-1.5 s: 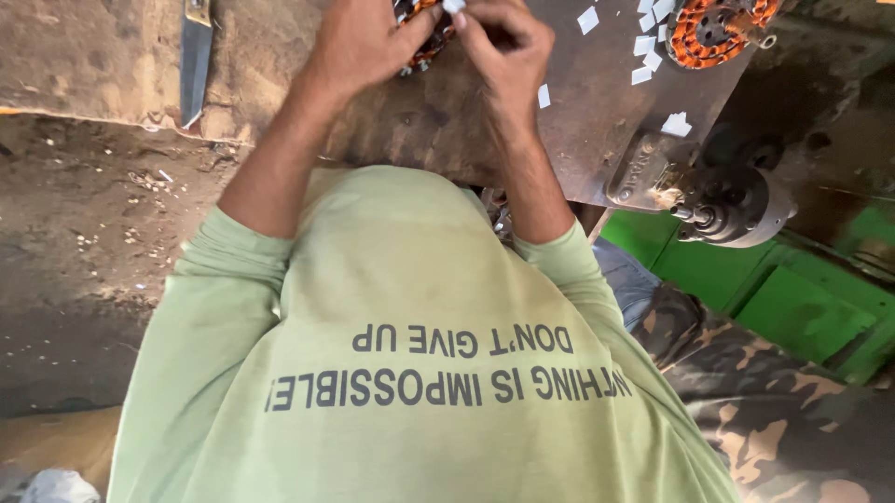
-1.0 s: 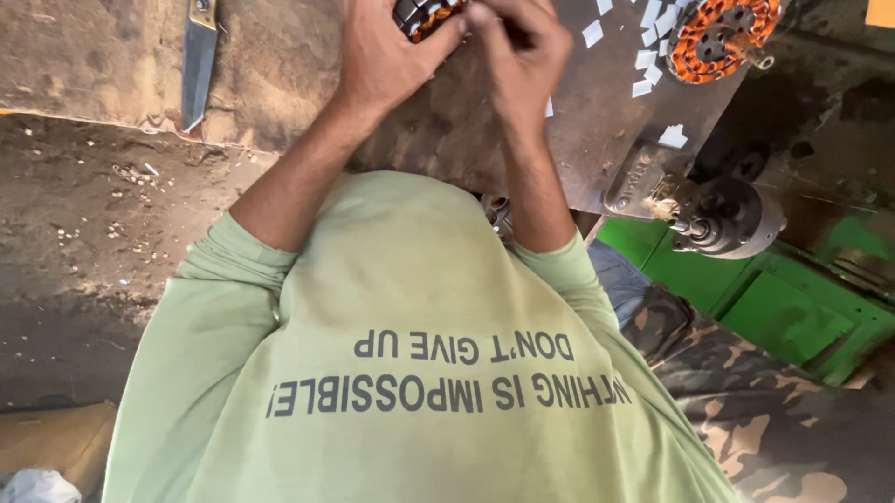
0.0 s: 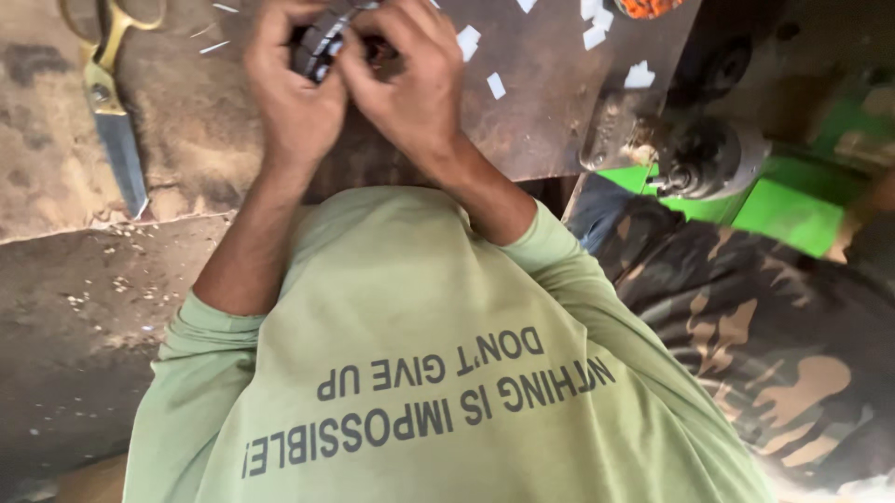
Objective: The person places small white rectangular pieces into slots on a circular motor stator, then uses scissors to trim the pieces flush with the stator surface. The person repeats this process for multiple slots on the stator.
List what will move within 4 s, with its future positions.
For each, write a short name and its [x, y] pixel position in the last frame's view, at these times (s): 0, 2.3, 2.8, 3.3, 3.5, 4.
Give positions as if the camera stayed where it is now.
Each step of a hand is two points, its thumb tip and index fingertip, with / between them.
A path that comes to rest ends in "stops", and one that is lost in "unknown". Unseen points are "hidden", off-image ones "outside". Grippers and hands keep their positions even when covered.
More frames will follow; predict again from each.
motor stator with copper windings and white slot liners: [340, 45] [345, 33] [338, 27] [345, 31] stops
left hand: [348, 35]/[330, 16] [352, 23]/outside [345, 19]/outside [352, 22]/outside [356, 13]/outside [358, 21]/outside

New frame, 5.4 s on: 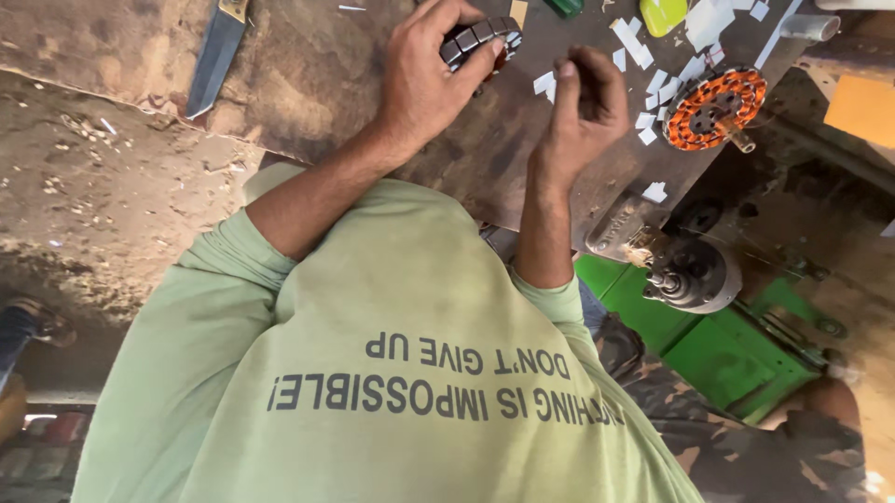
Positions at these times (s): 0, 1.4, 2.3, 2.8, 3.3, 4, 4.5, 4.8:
motor stator with copper windings and white slot liners: [480, 46] [471, 60] [455, 56] [456, 61] [462, 66] [413, 72] stops
small white insulation piece: hidden hidden hidden hidden hidden [451, 41] [421, 6] [453, 32]
left hand: [497, 43]/[479, 28] [495, 64]/[485, 35] [493, 53]/[483, 24] [492, 59]/[486, 22] [486, 65]/[484, 15] [449, 49]/[449, 21] [422, 8]/outside [442, 44]/[448, 9]
right hand: [568, 66]/[581, 51] [531, 62]/[537, 56] [624, 112]/[623, 119] unknown

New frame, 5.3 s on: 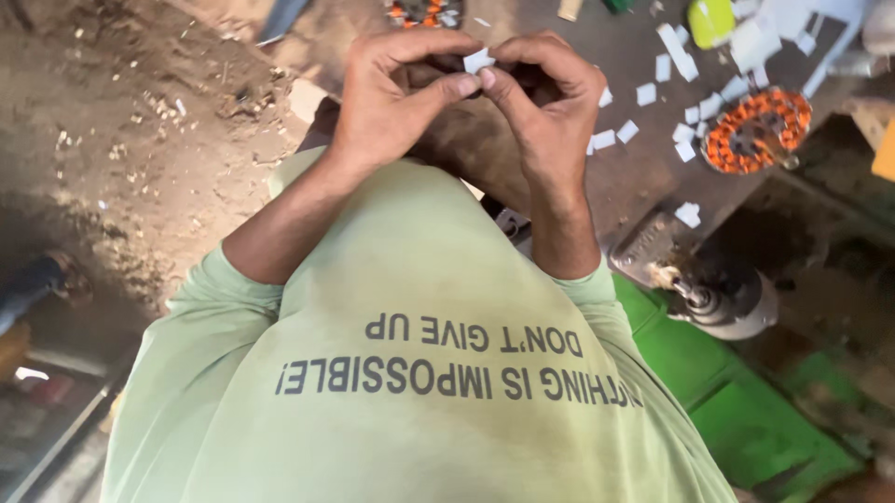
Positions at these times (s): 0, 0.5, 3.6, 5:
gold-handled scissors: [284, 17] [284, 17] hidden [369, 92]
small white insulation piece: [478, 61] [422, 71] [232, 50] outside
left hand: [469, 79]/[475, 44] [410, 87]/[413, 50] [232, 63]/[217, 30] [267, 10]/[254, 8]
right hand: [483, 71]/[497, 53] [452, 60]/[448, 32] unknown

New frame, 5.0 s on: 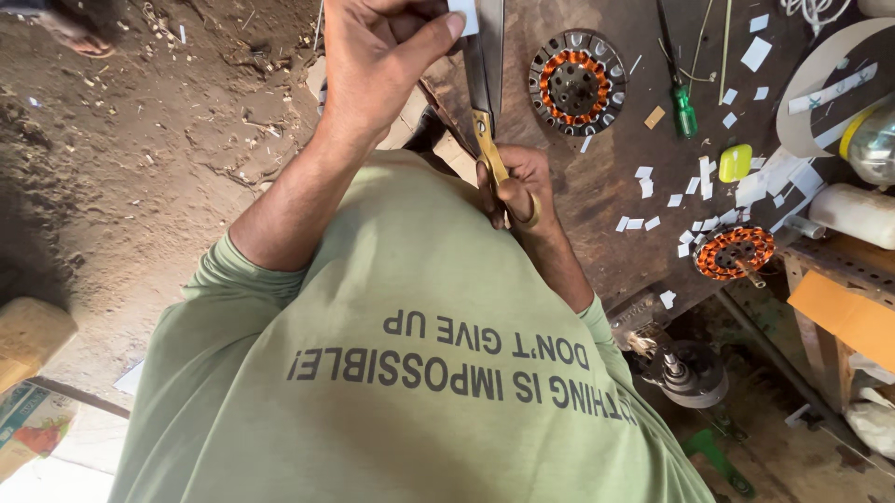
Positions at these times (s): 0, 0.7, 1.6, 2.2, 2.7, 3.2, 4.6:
gold-handled scissors: [482, 126] [568, 36] [561, 70] [544, 109] [508, 123] [502, 128] [608, 89]
small white insulation piece: [463, 15] [489, 50] [509, 97] [523, 26] [515, 17] [509, 20] [537, 79]
left hand: [453, 23]/[447, 18] [486, 64]/[484, 39] [497, 105]/[507, 82] [506, 44]/[505, 14] [494, 9]/[487, 5] [486, 20]/[485, 1] [511, 90]/[514, 71]
right hand: [509, 188]/[483, 186] [499, 75]/[525, 52] [521, 93]/[532, 66] [584, 193]/[512, 167] [545, 209]/[493, 179] [521, 204]/[491, 188] [562, 73]/[584, 65]

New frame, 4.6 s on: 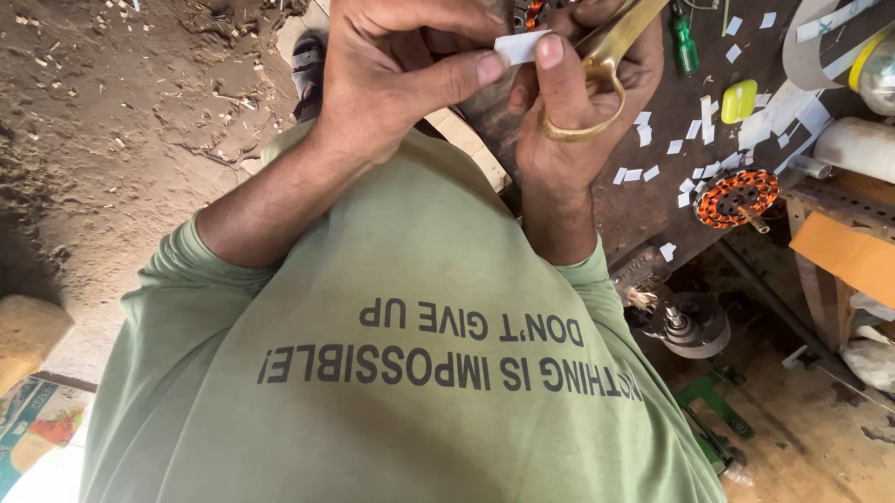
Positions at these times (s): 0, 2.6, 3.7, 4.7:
motor stator with copper windings and white slot liners: [531, 14] [531, 14] [632, 61] [700, 15]
gold-handled scissors: [608, 56] [496, 55] outside outside
small white insulation piece: [522, 49] hidden [632, 64] hidden
left hand: [491, 64]/[493, 41] [443, 14]/[440, 3] [626, 11]/[614, 12] [667, 34]/[670, 6]
right hand: [552, 40]/[579, 26] [476, 87]/[504, 78] [618, 83]/[627, 83] [688, 97]/[697, 89]

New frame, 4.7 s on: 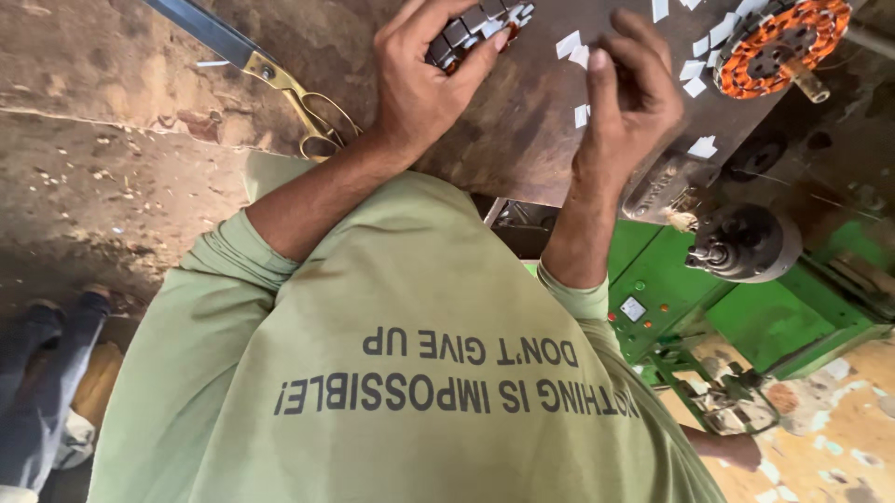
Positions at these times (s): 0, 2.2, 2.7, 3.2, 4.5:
motor stator with copper windings and white slot liners: [480, 31] hidden [471, 30] hidden [501, 36]

